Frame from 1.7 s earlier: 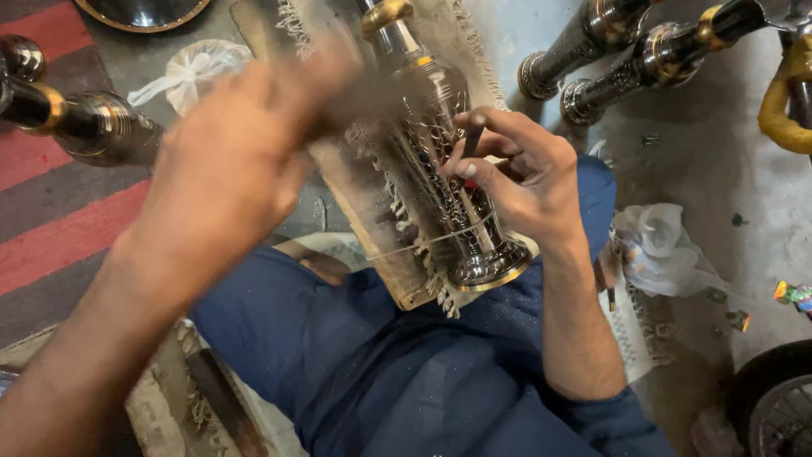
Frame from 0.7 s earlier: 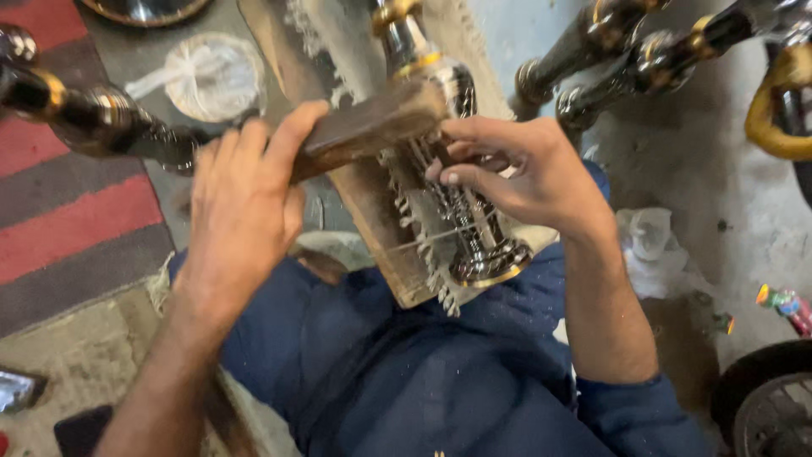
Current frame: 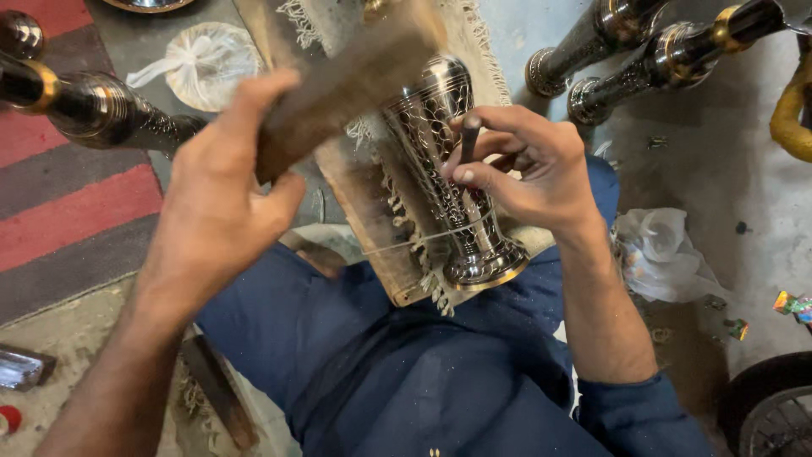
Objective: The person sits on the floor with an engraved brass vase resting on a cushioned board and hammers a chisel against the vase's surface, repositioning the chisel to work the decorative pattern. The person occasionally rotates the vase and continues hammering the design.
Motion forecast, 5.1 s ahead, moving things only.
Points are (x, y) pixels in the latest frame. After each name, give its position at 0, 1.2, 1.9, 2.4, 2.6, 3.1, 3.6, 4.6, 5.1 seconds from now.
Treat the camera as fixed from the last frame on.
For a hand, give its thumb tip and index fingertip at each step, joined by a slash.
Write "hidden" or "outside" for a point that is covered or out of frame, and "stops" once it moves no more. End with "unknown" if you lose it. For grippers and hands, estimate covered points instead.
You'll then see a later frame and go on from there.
wooden mallet stick: (324, 104) outside outside outside outside (489, 137) (553, 172) (724, 87) (694, 98)
small dark metal chisel: (467, 145) (555, 14) (720, 36) (734, 49) (718, 45) (752, 112) (768, 122) (799, 114) outside
left hand: (278, 186)/(268, 106) outside (591, 1)/outside (577, 51)/outside (515, 84)/(514, 1) (458, 186)/(485, 102) (611, 195)/(609, 142) (685, 155)/(748, 38) (631, 140)/(725, 41)
right hand: (452, 167)/(451, 114) (550, 36)/outside (707, 66)/(725, 4) (720, 84)/(729, 21) (700, 80)/(723, 8) (732, 135)/(738, 95) (760, 150)/(775, 97) (793, 143)/outside outside

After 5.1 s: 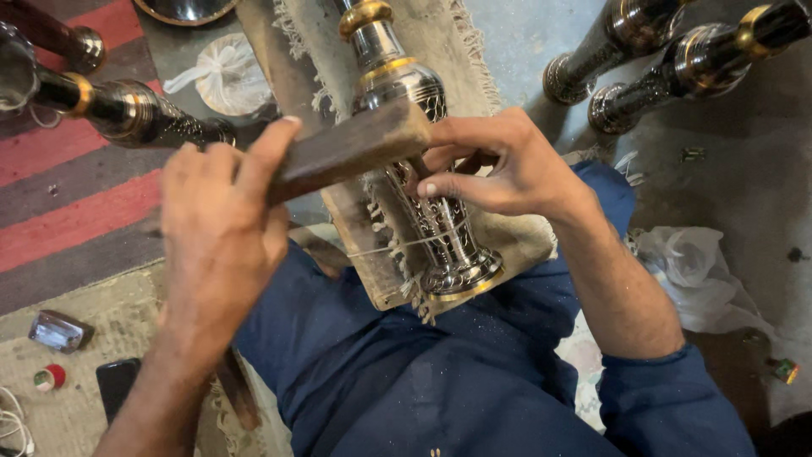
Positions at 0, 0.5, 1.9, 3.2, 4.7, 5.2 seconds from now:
wooden mallet stick: (307, 165) (298, 156) (262, 218) (334, 297) hidden outside
small dark metal chisel: (419, 168) (433, 164) (536, 86) (671, 118) (606, 6) outside
left hand: (267, 201)/(281, 126) (284, 193)/(286, 104) (280, 257)/(253, 224) (419, 286)/(399, 245) unknown
right hand: (431, 184)/(414, 136) (446, 186)/(430, 136) (510, 110)/(515, 63) (630, 160)/(662, 71) (569, 59)/outside (565, 16)/outside

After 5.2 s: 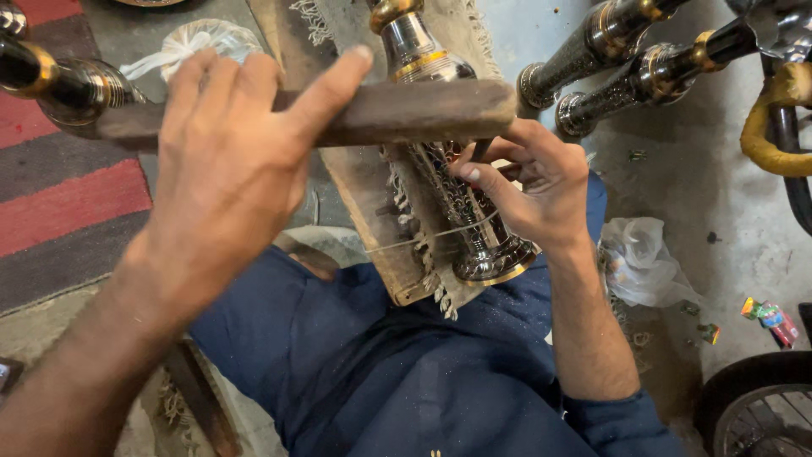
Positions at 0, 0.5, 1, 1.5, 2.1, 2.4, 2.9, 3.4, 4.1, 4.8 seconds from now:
wooden mallet stick: (324, 116) (371, 66) (364, 65) (363, 43) (277, 105) (273, 102) outside outside outside outside
small dark metal chisel: (480, 150) (493, 135) (503, 124) (519, 115) (598, 34) outside outside outside outside outside
left hand: (310, 148)/(360, 43) (322, 118)/(378, 19) (339, 103)/outside (332, 74)/outside (386, 167)/(340, 96) (393, 168)/(352, 101) (352, 106)/outside (315, 40)/outside outside outside
right hand: (472, 165)/(482, 119) (484, 154)/(489, 109) (495, 147)/(497, 101) (512, 133)/(518, 80) (576, 70)/outside (554, 33)/outside (554, 24)/outside (526, 23)/outside outside outside

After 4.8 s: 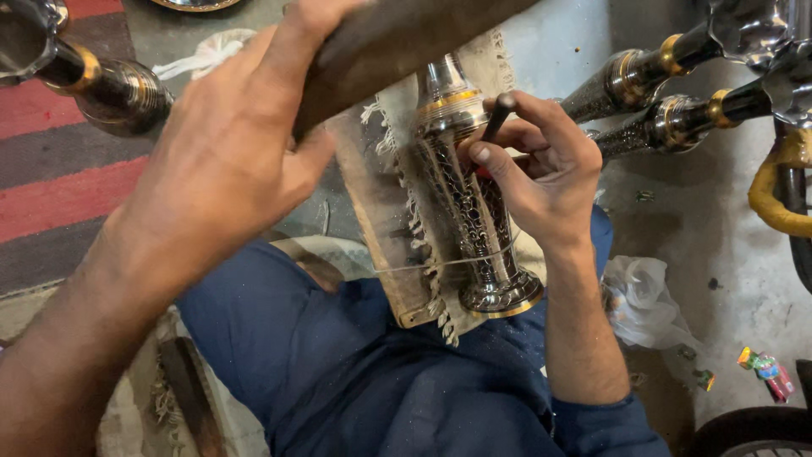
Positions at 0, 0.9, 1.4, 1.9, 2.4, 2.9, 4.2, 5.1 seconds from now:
wooden mallet stick: (362, 57) (348, 79) (348, 98) (366, 52) (403, 81) (415, 27) outside (331, 61)
small dark metal chisel: (494, 124) (500, 127) (520, 122) (529, 112) (538, 115) (541, 106) (566, 84) (579, 93)
left hand: (311, 129)/(353, 18) (325, 113)/(376, 11) (380, 174)/(361, 68) (372, 129)/(345, 42) (359, 113)/(421, 13) (375, 105)/(438, 2) (423, 52)/outside (427, 155)/(400, 90)
right hand: (481, 146)/(499, 95) (488, 151)/(505, 100) (501, 146)/(515, 100) (517, 138)/(537, 82) (524, 136)/(544, 86) (528, 132)/(543, 81) (552, 112)/(568, 56) (564, 126)/(585, 63)

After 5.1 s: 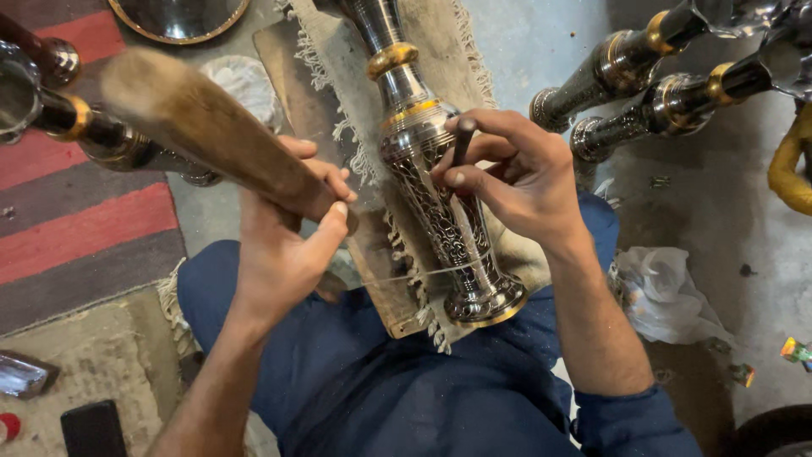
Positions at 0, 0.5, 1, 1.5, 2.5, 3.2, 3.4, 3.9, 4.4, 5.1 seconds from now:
wooden mallet stick: (235, 146) (326, 81) (333, 104) (323, 113) (331, 99) (333, 114) (313, 106) (361, 107) (385, 100) (400, 24)
small dark metal chisel: (461, 147) (469, 146) (472, 149) (475, 147) (487, 132) (483, 131) (507, 131) (506, 128) (520, 129) (527, 126)
left hand: (336, 208)/(301, 159) (303, 174)/(295, 47) (311, 162)/(329, 48) (282, 122)/(344, 48) (293, 130)/(353, 31) (279, 156)/(336, 51) (306, 175)/(292, 79) (332, 180)/(331, 96) (330, 141)/(401, 36) (385, 111)/outside
right hand: (455, 175)/(459, 123) (461, 174)/(470, 120) (464, 176)/(470, 121) (468, 170)/(471, 117) (483, 154)/(484, 90) (481, 158)/(485, 101) (496, 162)/(493, 107) (500, 159)/(501, 105) (512, 160)/(522, 93) (524, 154)/(525, 104)

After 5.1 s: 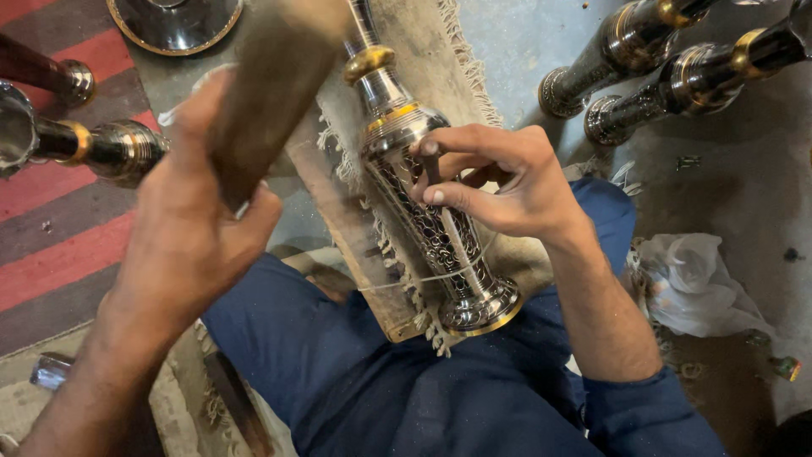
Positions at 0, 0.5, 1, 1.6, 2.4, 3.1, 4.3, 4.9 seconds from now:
wooden mallet stick: (260, 108) (290, 134) (287, 118) (236, 120) (269, 192) (370, 169) (370, 145) (373, 144)
small dark metal chisel: (431, 168) (438, 161) (444, 143) (427, 164) (469, 166) (489, 173) (501, 160) (506, 150)
left hand: (270, 176)/(223, 58) (255, 163)/(295, 80) (260, 168)/(262, 44) (267, 183)/(250, 87) (345, 233)/(307, 181) (329, 216)/(365, 107) (333, 181)/(377, 82) (325, 191)/(369, 89)
right hand: (432, 194)/(427, 147) (442, 187)/(432, 144) (448, 172)/(432, 125) (438, 191)/(425, 142) (471, 193)/(459, 144) (494, 197)/(487, 139) (506, 179)/(489, 132) (507, 171)/(489, 120)

